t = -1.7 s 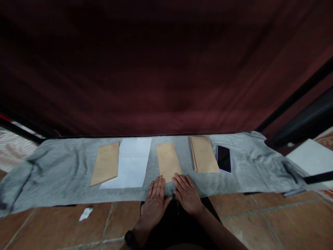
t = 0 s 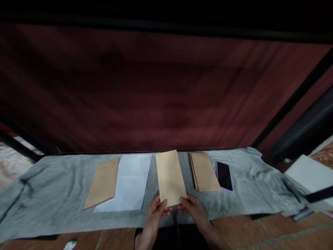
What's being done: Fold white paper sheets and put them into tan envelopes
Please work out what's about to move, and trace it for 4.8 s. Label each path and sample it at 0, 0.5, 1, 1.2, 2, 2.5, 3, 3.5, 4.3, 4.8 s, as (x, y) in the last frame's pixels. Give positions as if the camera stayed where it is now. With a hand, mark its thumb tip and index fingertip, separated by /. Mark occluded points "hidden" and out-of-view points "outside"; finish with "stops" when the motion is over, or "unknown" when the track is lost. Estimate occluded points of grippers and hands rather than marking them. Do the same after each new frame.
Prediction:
tan envelope: (171, 177) (172, 178) (180, 188) (181, 190) (172, 178) (176, 176) (199, 169) (204, 170) (203, 170) (203, 167)
left hand: (169, 199)/(167, 197) (169, 201)/(167, 197) (173, 210)/(173, 208) (175, 213)/(175, 210) (172, 205)/(170, 202) (176, 200)/(171, 198) (199, 190)/(196, 189) (203, 187)/(201, 185) (200, 189)/(199, 175) (197, 187)/(200, 175)
right hand: (181, 196)/(179, 199) (184, 193)/(182, 195) (190, 170)/(188, 172) (192, 168)/(191, 172) (184, 198)/(183, 202) (188, 194)/(189, 199) (213, 187)/(212, 187) (219, 187)/(221, 186) (216, 186)/(216, 184) (216, 185)/(214, 181)

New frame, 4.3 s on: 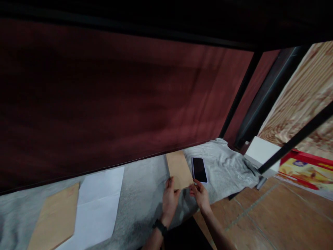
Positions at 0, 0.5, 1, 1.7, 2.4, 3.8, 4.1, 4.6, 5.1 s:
white paper sheet: (94, 206) (94, 206) (94, 206) (90, 210) (140, 192) (138, 193) stops
left hand: (178, 191)/(175, 178) (175, 190)/(177, 177) (156, 203)/(154, 189) (106, 231)/(114, 218) (159, 210)/(160, 200) (139, 198)/(135, 188) (133, 201)/(130, 192) (135, 182)/(135, 173) (136, 182)/(135, 174)
right hand: (192, 184)/(192, 181) (191, 183)/(191, 179) (185, 196)/(186, 186) (162, 214)/(157, 204) (157, 195)/(156, 190) (145, 201)/(143, 191) (149, 193)/(147, 183) (141, 178)/(140, 172) (142, 179)/(142, 172)

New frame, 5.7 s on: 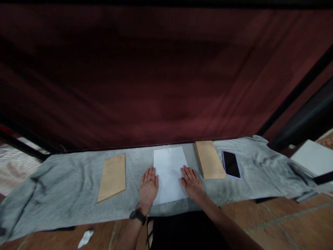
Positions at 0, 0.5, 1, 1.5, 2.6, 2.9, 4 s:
white paper sheet: (170, 172) (170, 172) (171, 172) (171, 173) (174, 186) (173, 183) (171, 172)
left hand: (155, 178)/(154, 169) (174, 192)/(170, 179) (161, 206)/(163, 192) (153, 206)/(163, 194) (151, 205)/(162, 193) (152, 198)/(158, 189) (154, 181)/(155, 177)
right hand: (182, 179)/(181, 169) (184, 180)/(183, 170) (189, 193)/(186, 182) (190, 203)/(185, 187) (199, 197)/(188, 189) (197, 187)/(188, 185) (189, 176)/(188, 168)

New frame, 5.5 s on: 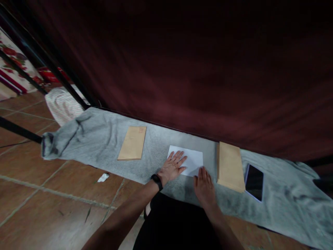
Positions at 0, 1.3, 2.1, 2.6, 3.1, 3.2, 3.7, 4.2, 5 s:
left hand: (186, 169)/(187, 158) (187, 159)/(188, 151) (182, 161)/(183, 151) (181, 161)/(183, 152) (181, 160)/(180, 151) (186, 160)/(186, 152) (175, 157)/(173, 146) (183, 167)/(185, 157) (174, 164)/(172, 154)
right hand: (198, 178)/(199, 170) (188, 161)/(188, 152) (189, 160)/(198, 154) (186, 158)/(187, 151) (192, 161)/(199, 153) (192, 161)/(199, 154) (192, 161)/(199, 153) (189, 163)/(189, 154) (195, 168)/(201, 160)

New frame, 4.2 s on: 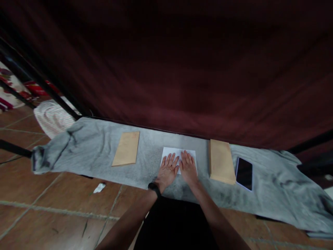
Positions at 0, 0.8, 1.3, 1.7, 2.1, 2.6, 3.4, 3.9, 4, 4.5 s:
white paper sheet: (178, 161) (179, 160) (179, 161) (179, 160) (179, 160) (179, 161) (179, 160) (179, 160) (179, 160) (184, 154)
left hand: (177, 167)/(179, 157) (168, 165)/(165, 155) (169, 165)/(165, 155) (169, 165)/(165, 155) (175, 169)/(178, 159) (179, 173)/(181, 163) (168, 168)/(165, 158) (167, 162)/(164, 155) (168, 162)/(165, 156) (168, 162)/(167, 157)
right hand: (182, 162)/(182, 153) (189, 167)/(193, 158) (185, 173)/(188, 163) (185, 173)/(188, 163) (181, 173)/(182, 163) (186, 175)/(190, 164) (184, 176)/(187, 165) (183, 175)/(187, 165) (182, 175)/(185, 164) (193, 158)/(186, 154)

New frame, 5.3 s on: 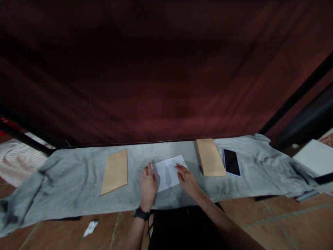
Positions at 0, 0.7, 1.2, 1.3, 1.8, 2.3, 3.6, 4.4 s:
left hand: (155, 174)/(153, 163) (164, 175)/(160, 166) (172, 173)/(170, 163) (172, 172)/(169, 163) (163, 176)/(160, 167) (169, 181)/(168, 170) stops
right hand: (179, 173)/(173, 167) (177, 171)/(178, 162) (180, 171)/(181, 161) (180, 171)/(181, 161) (179, 171)/(181, 161) (171, 169)/(169, 162) (187, 184)/(189, 171) (184, 189)/(183, 176)

